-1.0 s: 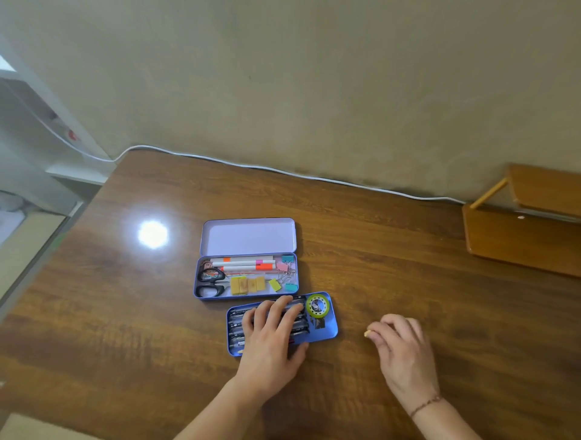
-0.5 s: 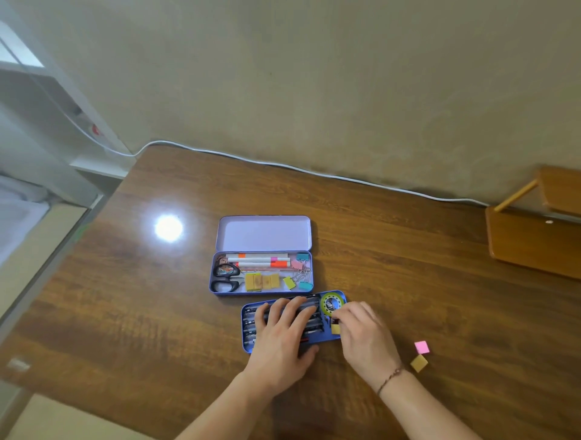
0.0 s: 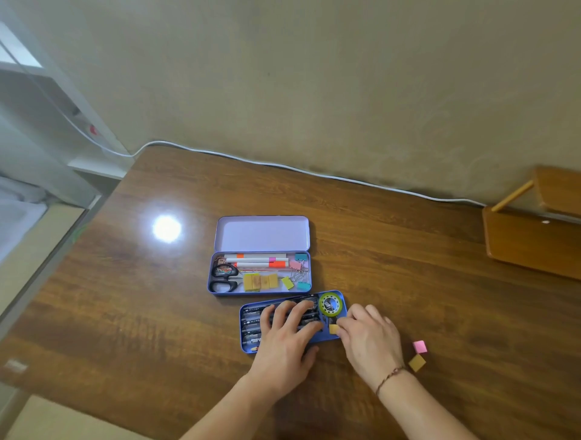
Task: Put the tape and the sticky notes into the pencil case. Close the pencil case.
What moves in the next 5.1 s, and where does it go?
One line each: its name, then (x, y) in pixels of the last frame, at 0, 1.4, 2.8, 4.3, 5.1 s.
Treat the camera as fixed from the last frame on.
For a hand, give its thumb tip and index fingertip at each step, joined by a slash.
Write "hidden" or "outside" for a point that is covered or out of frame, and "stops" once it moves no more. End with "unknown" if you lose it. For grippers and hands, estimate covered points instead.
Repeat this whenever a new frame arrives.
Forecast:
small yellow sticky note pad: (417, 363) (412, 357) (302, 281) stops
small pink sticky note pad: (419, 347) (419, 347) (404, 346) (331, 339) (333, 337)
left hand: (314, 352)/(319, 328) (324, 355)/(331, 341) (314, 351)/(314, 321) (305, 341)/(308, 333) (281, 358)/(258, 316)
right hand: (333, 324)/(333, 316) (411, 369)/(413, 362) (408, 354)/(401, 344) (329, 347)/(329, 333) (331, 350)/(329, 340)

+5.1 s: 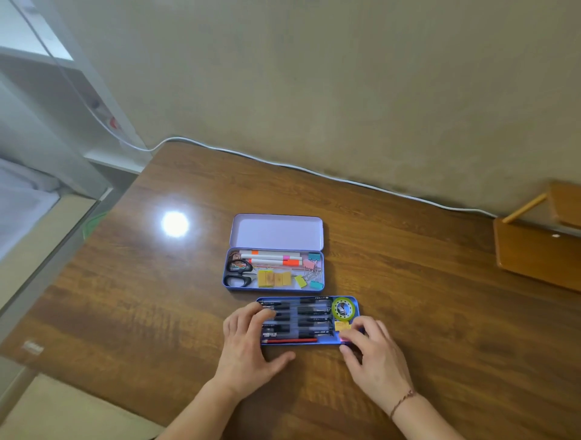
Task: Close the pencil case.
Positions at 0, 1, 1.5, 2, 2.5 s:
blue pen tray: (307, 320) (271, 266) (270, 267) (269, 263) hidden
hinged tin pencil case: (275, 256) (275, 256) (277, 251) (276, 250) (277, 273)
small pink sticky note pad: (345, 337) (308, 284) (308, 284) (308, 284) hidden
left hand: (293, 354)/(272, 312) (249, 292)/(219, 242) (250, 291)/(233, 247) (231, 234)/(220, 220) (248, 283)/(241, 259)
right hand: (342, 349)/(340, 339) (324, 272)/(322, 273) (317, 257)/(323, 242) (322, 223)/(333, 224) (310, 289)/(318, 273)

